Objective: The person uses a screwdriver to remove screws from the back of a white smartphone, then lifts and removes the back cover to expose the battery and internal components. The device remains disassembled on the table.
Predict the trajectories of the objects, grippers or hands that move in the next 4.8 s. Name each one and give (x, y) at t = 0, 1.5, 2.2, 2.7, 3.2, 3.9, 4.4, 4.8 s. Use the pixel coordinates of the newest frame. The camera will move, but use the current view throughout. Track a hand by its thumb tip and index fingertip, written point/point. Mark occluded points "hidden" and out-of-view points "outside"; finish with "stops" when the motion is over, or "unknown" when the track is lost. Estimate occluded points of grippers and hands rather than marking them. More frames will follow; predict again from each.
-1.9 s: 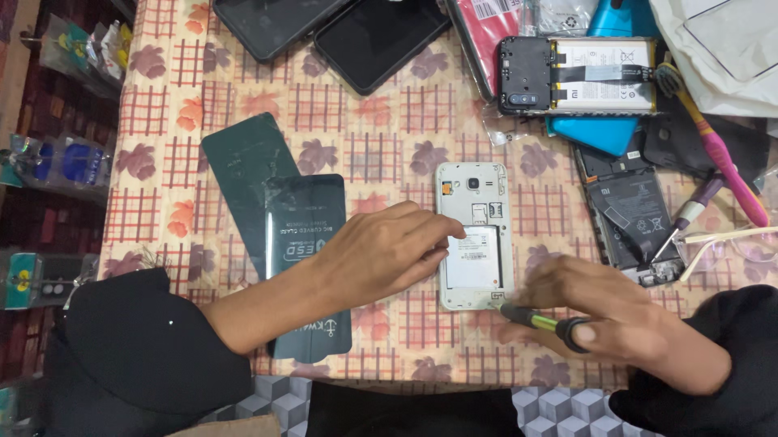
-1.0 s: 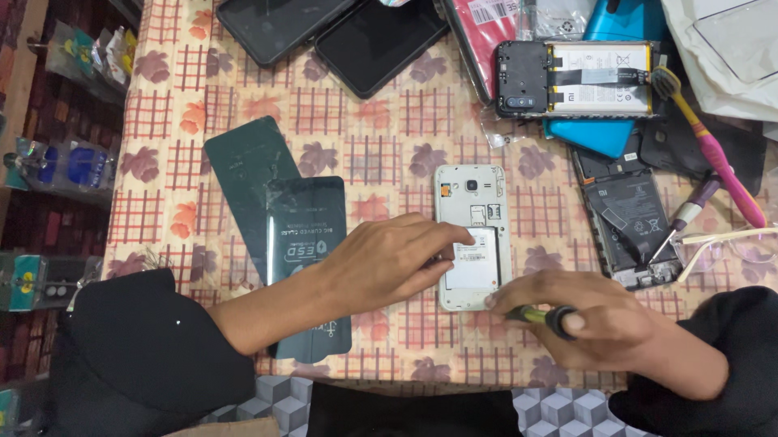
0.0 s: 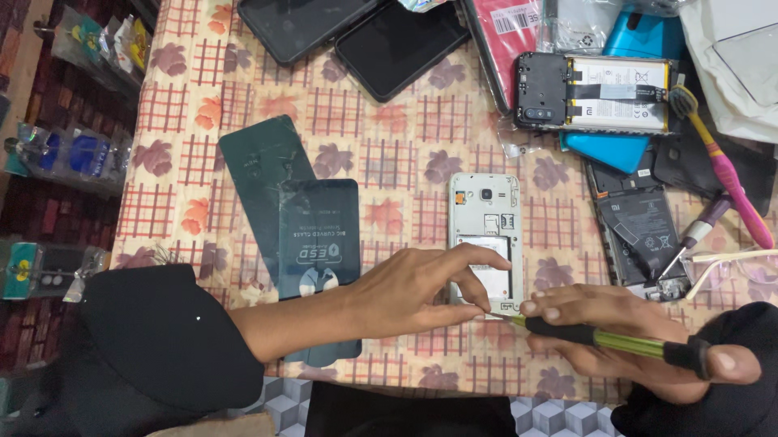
green and black screwdriver: (608, 340) (612, 357) (612, 363) (609, 364) (619, 360) (591, 326) (587, 327) (583, 322)
left hand: (477, 317)/(500, 266) (480, 317)/(505, 265) (476, 321)/(505, 269) (475, 326)/(507, 273) (481, 321)/(512, 262) (473, 307)/(499, 253) (474, 308)/(499, 254) (471, 336)/(500, 297)
right hand: (557, 358)/(555, 313) (659, 374)/(556, 328) (715, 375)/(559, 341) (715, 374)/(559, 341) (600, 379)/(560, 331) (579, 346)/(613, 301) (554, 346)/(608, 307) (558, 361)/(616, 305)

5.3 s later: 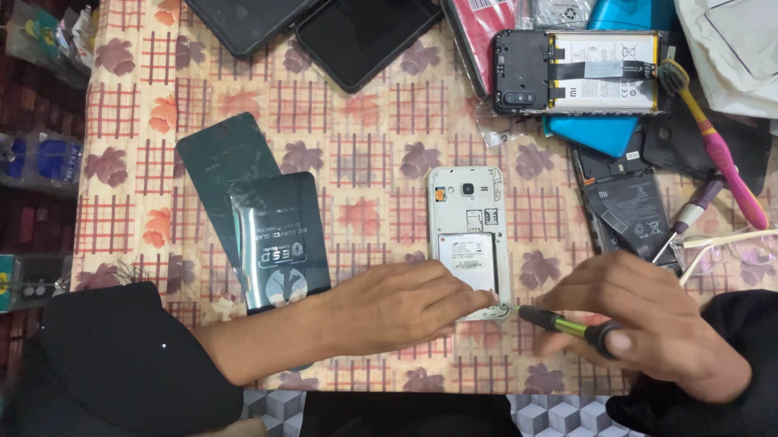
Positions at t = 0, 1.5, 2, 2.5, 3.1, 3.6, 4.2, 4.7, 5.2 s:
green and black screwdriver: (564, 325) (564, 308) (558, 300) (630, 288) (584, 249) (577, 314) (569, 324) (563, 337) (560, 339)
left hand: (452, 314)/(486, 295) (457, 310)/(487, 297) (454, 312)/(484, 298) (458, 326)/(486, 303) (447, 297)/(456, 238) (451, 313)/(456, 235) stops
right hand: (535, 342)/(562, 309) (546, 336)/(593, 282) (538, 337)/(569, 300) (607, 299)/(593, 268) (554, 251)/(629, 257) (541, 330)/(590, 303) (542, 337)/(591, 322) (568, 361)/(602, 350) (566, 370)/(571, 345)

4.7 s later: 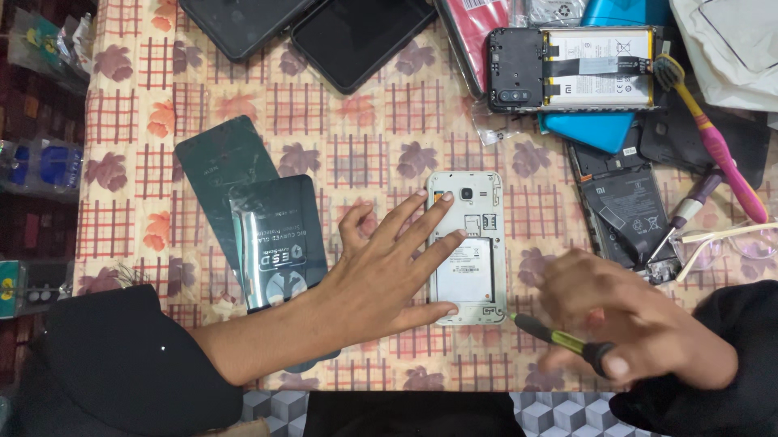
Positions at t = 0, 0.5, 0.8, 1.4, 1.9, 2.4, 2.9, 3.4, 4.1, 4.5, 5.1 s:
green and black screwdriver: (560, 337) (557, 340) (560, 336) (566, 348) (558, 343) (572, 342) (562, 345) (563, 332) (561, 351) (701, 276) (701, 276)
left hand: (449, 314)/(453, 239) (449, 316)/(452, 241) (450, 315)/(453, 240) (452, 314)/(453, 239) (451, 315)/(454, 240) (453, 314)/(453, 240) (452, 312)/(453, 239) (451, 312)/(453, 239) (453, 314)/(454, 240) (457, 312)/(482, 298) (486, 320)/(480, 309)
right hand: (566, 361)/(599, 350) (563, 371)/(566, 346) (557, 359)/(594, 350) (597, 385)/(600, 372) (570, 373)/(590, 355) (562, 365)/(581, 351) (567, 368)/(561, 338) (556, 355)/(584, 329) (600, 381)/(544, 345) (659, 264)/(702, 256) (641, 259)/(681, 254)

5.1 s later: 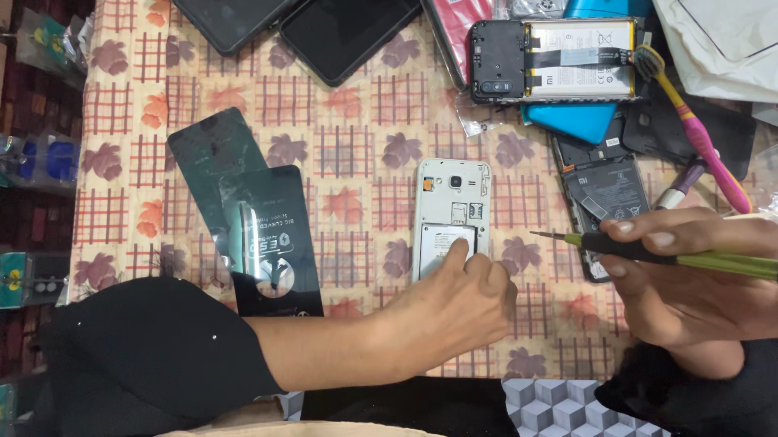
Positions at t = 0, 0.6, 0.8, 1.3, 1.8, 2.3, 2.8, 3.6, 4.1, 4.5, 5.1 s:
left hand: (467, 306)/(461, 296) (465, 306)/(468, 284) (470, 307)/(466, 287) (466, 286)/(489, 263) (474, 304)/(448, 294) (473, 314)/(445, 300) (469, 304)/(459, 291) (486, 307)/(445, 309) (470, 308)/(475, 290) (460, 307)/(477, 285) (456, 315)/(468, 291)
right hand: (617, 242)/(654, 236) (614, 240)/(654, 240) (615, 245)/(652, 241) (627, 246)/(668, 235) (621, 252)/(674, 240) (626, 250)/(682, 237) (629, 251)/(678, 236) (635, 255)/(680, 239) (641, 254)/(691, 242) (644, 256)/(696, 243) (634, 248)/(683, 228)

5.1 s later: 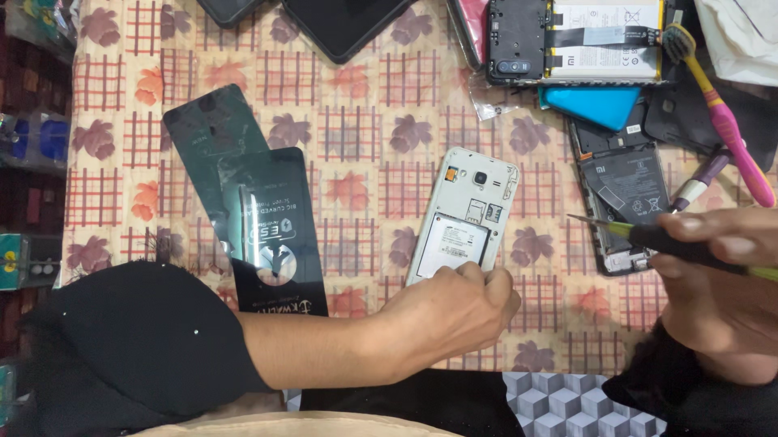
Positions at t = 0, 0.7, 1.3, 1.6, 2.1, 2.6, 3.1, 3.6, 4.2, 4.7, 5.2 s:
green and black screwdriver: (699, 251) (565, 253) (575, 245) (574, 246) (575, 250) (571, 250) (571, 252) (570, 254) (571, 247) (571, 244) (564, 246)
left hand: (465, 307)/(478, 284) (463, 311)/(475, 288) (469, 311)/(465, 301) (460, 309)/(466, 296) (475, 320)/(468, 312) (471, 313)/(479, 293) (468, 290)/(486, 277) (487, 310)/(478, 303) (496, 323)/(478, 325) (480, 308)/(480, 299) (397, 214)/(410, 186)
right hand: (657, 246)/(713, 226) (525, 253)/(596, 242) (536, 258)/(574, 232) (535, 258)/(576, 231) (542, 262)/(593, 247) (535, 257)/(600, 243) (543, 259)/(587, 243) (540, 255)/(579, 244) (537, 253)/(590, 236) (541, 250)/(598, 243) (534, 249)/(583, 241)

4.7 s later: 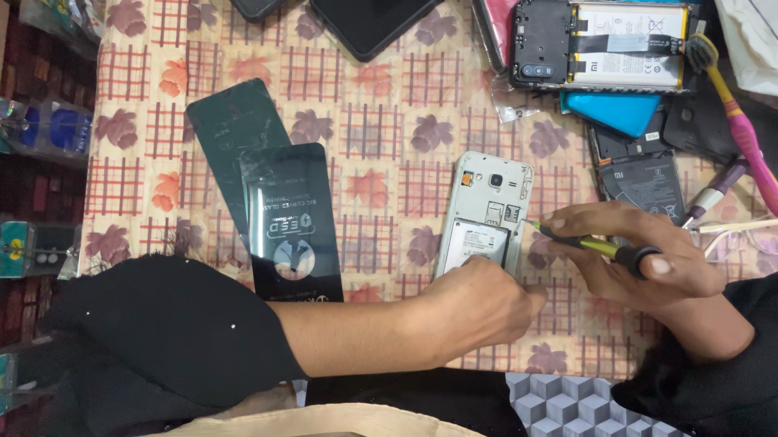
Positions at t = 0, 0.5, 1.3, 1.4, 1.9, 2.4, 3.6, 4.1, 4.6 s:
green and black screwdriver: (592, 244) (584, 246) (608, 268) (600, 284) (586, 329) (581, 339) (583, 339) (570, 338) (562, 350)
left hand: (492, 306)/(493, 297) (416, 210)/(430, 183) (445, 283)/(459, 243) (455, 315)/(470, 273) (466, 319)/(476, 284) (468, 319)/(474, 285) (468, 315)/(475, 282) (470, 319)/(479, 279) (493, 327)/(471, 305)
right hand: (559, 250)/(624, 242) (551, 249)/(605, 241) (559, 282)/(659, 257) (557, 295)/(656, 268) (611, 344)/(564, 317) (647, 361)/(559, 327) (648, 374)/(634, 358) (584, 373)/(612, 357) (627, 389)/(575, 356)

